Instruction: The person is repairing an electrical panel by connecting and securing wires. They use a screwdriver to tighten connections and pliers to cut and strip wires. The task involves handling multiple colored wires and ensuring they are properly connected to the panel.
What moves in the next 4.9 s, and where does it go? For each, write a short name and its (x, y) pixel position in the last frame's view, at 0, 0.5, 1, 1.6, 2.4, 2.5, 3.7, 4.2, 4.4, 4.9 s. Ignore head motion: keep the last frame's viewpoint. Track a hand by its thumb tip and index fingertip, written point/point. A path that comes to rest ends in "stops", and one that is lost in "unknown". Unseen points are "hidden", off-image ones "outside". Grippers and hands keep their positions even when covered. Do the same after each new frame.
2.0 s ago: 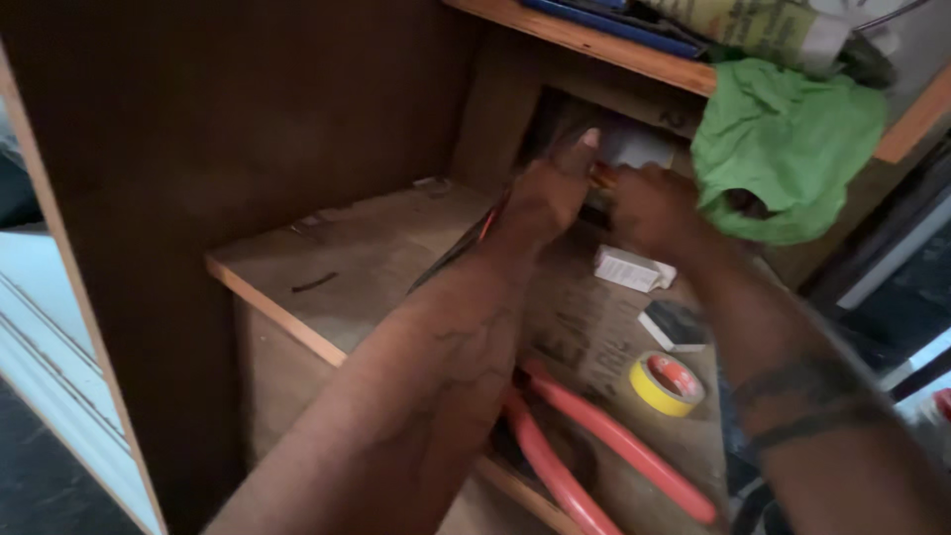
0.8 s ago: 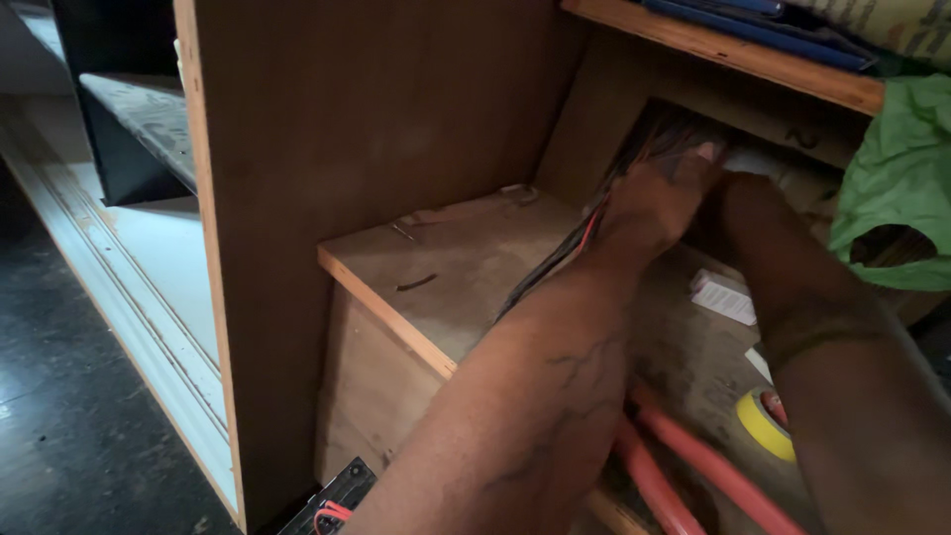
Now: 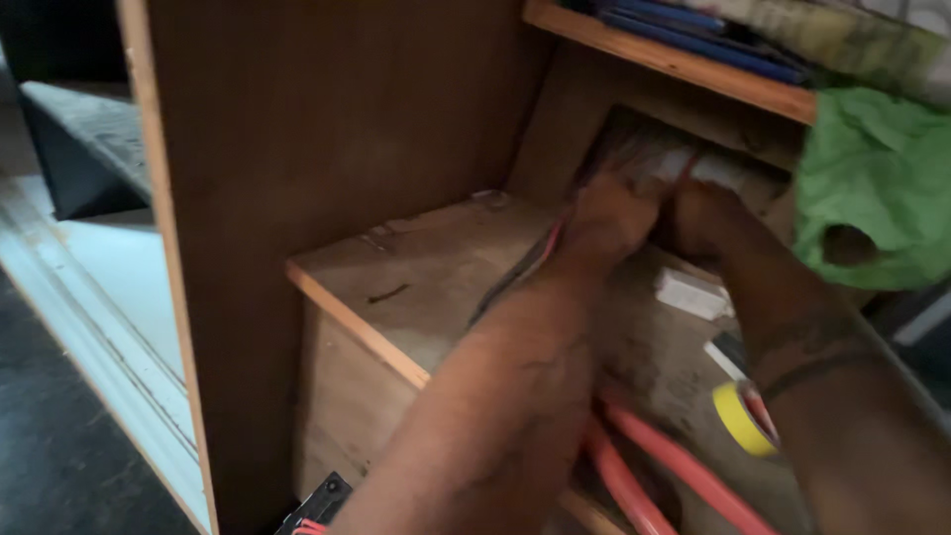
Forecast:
black switch panel with wiring: (316, 510) (316, 510) (316, 510) (316, 510) (316, 510) (316, 510) outside outside stops
red and yellow wire loops: (687, 172) (717, 208) (717, 208) (717, 208) (717, 208) (717, 208) hidden hidden hidden hidden
left hand: (659, 179)/(627, 159) (647, 202)/(634, 193) (668, 172)/(679, 176) outside outside outside outside outside outside outside
right hand: (677, 222)/(673, 208) (700, 362)/(684, 314) (641, 436)/(643, 432) (767, 428)/(784, 396) outside outside outside outside outside outside

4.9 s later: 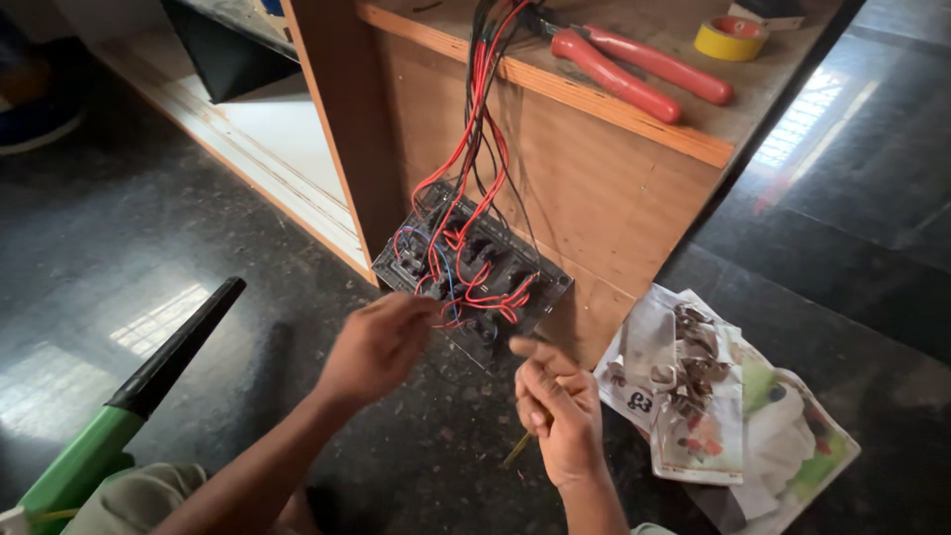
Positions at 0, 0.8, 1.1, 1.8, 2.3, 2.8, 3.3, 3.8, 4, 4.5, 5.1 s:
yellow tester screwdriver: (528, 440) (532, 402) (534, 386) (572, 326) (518, 335) (541, 332) (525, 415) (522, 387) (520, 376) (517, 347) (519, 350)
short red jumper wire: (498, 299) (504, 314) (521, 305) (511, 311) (507, 318) (507, 322) (506, 323) (487, 320) (485, 314) (495, 318) (507, 322)
left hand: (426, 324)/(434, 308) (488, 311)/(484, 304) (491, 296)/(500, 289) (499, 309)/(508, 315) (484, 328)/(484, 318) (486, 333)/(481, 321) (474, 326)/(470, 320) (475, 327)/(472, 319) (475, 323)/(468, 312) (472, 325)/(472, 314) (484, 330)/(481, 322)
right hand: (534, 366)/(517, 346) (538, 352)/(533, 351) (529, 288)/(528, 286) (489, 302)/(480, 288) (483, 319)/(497, 310) (500, 326)/(510, 329) (507, 322)/(503, 335) (456, 330)/(460, 312) (462, 322)/(470, 319) (477, 325)/(485, 319) (488, 331)/(495, 332)

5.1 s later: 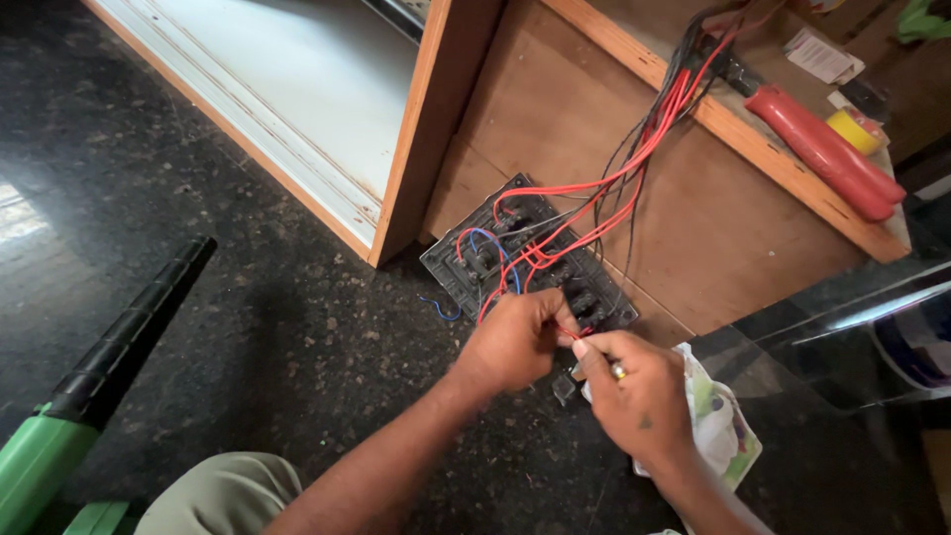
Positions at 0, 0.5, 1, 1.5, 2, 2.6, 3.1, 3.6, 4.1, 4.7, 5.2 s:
black switch panel with wiring: (528, 275) (528, 275) (528, 275) (528, 275) (528, 275) (528, 275) (528, 275) (515, 271) (509, 304) (513, 315) (518, 301)
yellow tester screwdriver: (618, 372) (632, 377) (703, 368) (599, 445) (725, 348) hidden hidden (699, 328) (712, 305) (713, 300) (735, 289)
short red jumper wire: (576, 336) (581, 342) (567, 333) (564, 330) (566, 322) (567, 332) (574, 314) (552, 308) (573, 323) (581, 332) (592, 322)
left hand: (562, 342)/(565, 335) (552, 350)/(564, 339) (555, 336)/(556, 333) (549, 330)/(555, 326) (560, 327)/(557, 323) (548, 330)/(560, 326) (573, 318)/(568, 314) (413, 259)/(418, 281) (467, 322)/(476, 323) (487, 361)/(482, 343) (483, 357)/(468, 356)
right hand: (582, 347)/(583, 348) (584, 371)/(597, 339) (581, 343)/(579, 332) (576, 338)/(565, 344) (592, 350)/(590, 313) (567, 332)/(568, 343) (592, 326)/(589, 326) (703, 305)/(718, 300) (709, 310)/(765, 276) (705, 288)/(744, 251) (718, 281)/(762, 239)

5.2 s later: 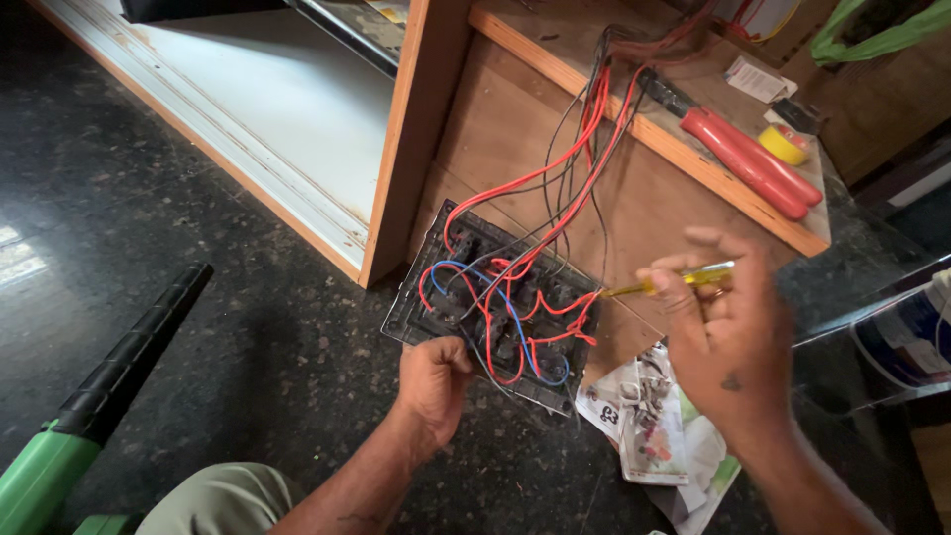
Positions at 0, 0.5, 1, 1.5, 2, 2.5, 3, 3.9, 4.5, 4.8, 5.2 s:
black switch panel with wiring: (495, 306) (490, 301) (486, 298) (479, 298) (482, 301) (484, 306) (487, 308) (478, 315) (478, 319) (477, 321) (472, 315)
yellow tester screwdriver: (676, 279) (670, 275) (653, 277) (635, 294) (641, 303) (643, 305) (657, 303) (537, 329) (551, 315) (546, 322) (533, 325)
short red jumper wire: (565, 322) (561, 315) (558, 316) (545, 319) (550, 326) (552, 329) (553, 330) (538, 342) (550, 343) (547, 347) (541, 342)
left hand: (465, 361)/(451, 360) (464, 355)/(447, 354) (460, 357)/(448, 355) (456, 352)/(442, 345) (455, 353)/(446, 358) (453, 350)/(445, 353) stops
right hand: (660, 273)/(695, 233) (665, 266)/(695, 233) (630, 277)/(661, 221) (634, 314)/(632, 295) (612, 310)/(624, 297) (619, 313)/(641, 302) (653, 325)/(693, 310) (553, 341)/(539, 308) (563, 320)/(552, 304) (562, 325)/(547, 306) (552, 314)/(550, 304)

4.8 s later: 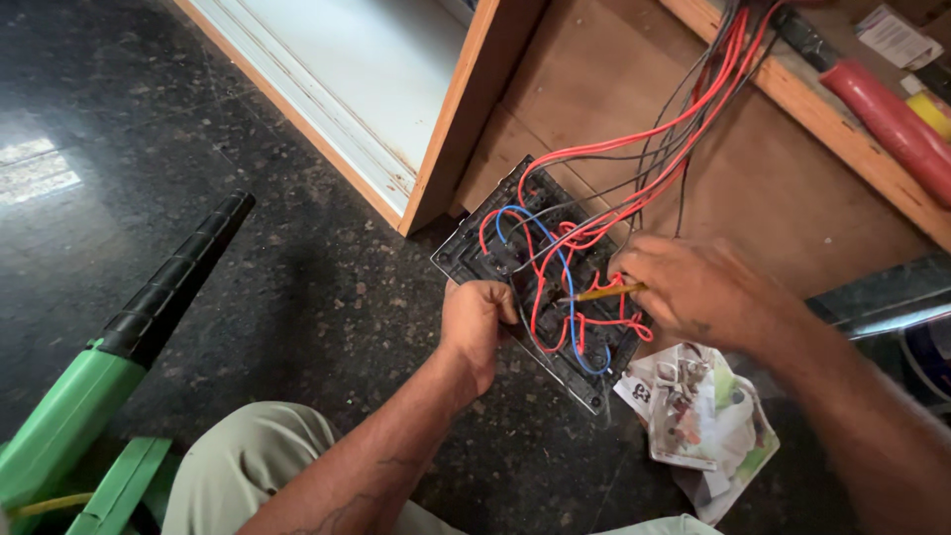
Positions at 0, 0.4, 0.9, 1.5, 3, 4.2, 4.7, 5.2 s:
yellow tester screwdriver: (617, 291) (601, 294) (607, 290) (609, 317) (627, 273) (600, 280) (686, 290) (723, 305)
short red jumper wire: (612, 318) (606, 313) (605, 324) (610, 325) (607, 326) (596, 328) (589, 320) (596, 315)
left hand: (511, 310)/(498, 305) (506, 306)/(491, 309) (505, 295)/(495, 287) (510, 306)/(495, 307) (513, 299)/(507, 299) (506, 297)/(507, 290) (500, 291)/(501, 290) (499, 293)/(492, 284)
right hand: (635, 296)/(619, 275) (624, 284)/(621, 273) (624, 303)/(608, 282) (643, 308)/(614, 286) (612, 296)/(621, 282) (599, 300)/(605, 289) (715, 319)/(712, 294) (713, 308)/(722, 292)

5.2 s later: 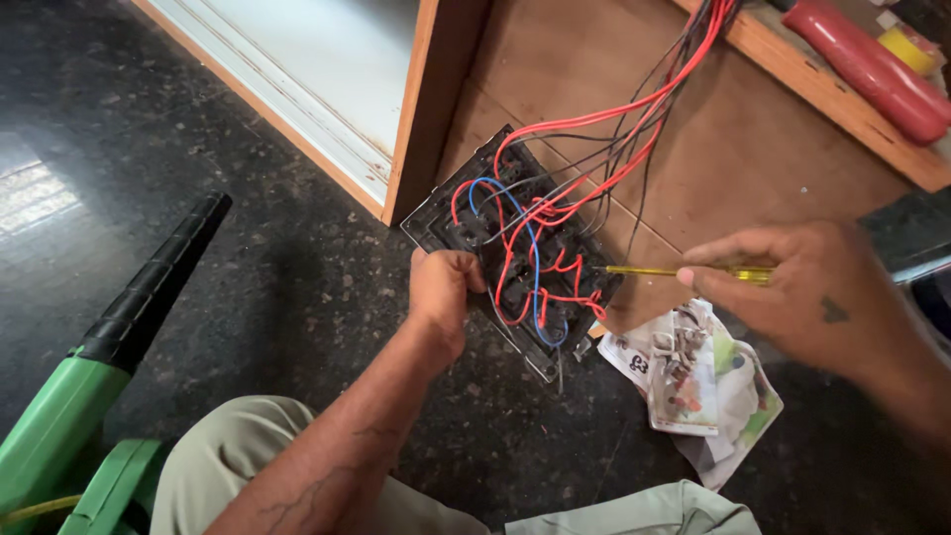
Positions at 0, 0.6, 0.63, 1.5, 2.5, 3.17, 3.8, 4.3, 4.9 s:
black switch panel with wiring: (514, 253) (514, 249) (514, 249) (525, 257) (532, 247) (539, 246) (528, 247) stops
yellow tester screwdriver: (694, 273) (681, 269) (680, 268) (722, 283) (618, 301) (615, 309) (608, 310) (600, 312) (624, 311)
short red jumper wire: (574, 293) (574, 290) (574, 290) (580, 297) (625, 297) (585, 301) (581, 304) (578, 305) (592, 291)
left hand: (476, 276)/(466, 267) (476, 276)/(470, 276) (476, 277)/(469, 276) (475, 279)/(474, 288) (610, 271)/(612, 255) (565, 274)/(575, 256) (565, 284)/(576, 252) (564, 275)/(578, 249) (564, 263)/(566, 256)
right hand: (682, 277)/(694, 261) (686, 277)/(708, 280) (677, 277)/(698, 273) (727, 303)/(712, 276) (590, 311)/(577, 325) (585, 317)/(576, 317) (576, 322)/(573, 335) (567, 322)/(564, 334) (594, 313)/(588, 326)

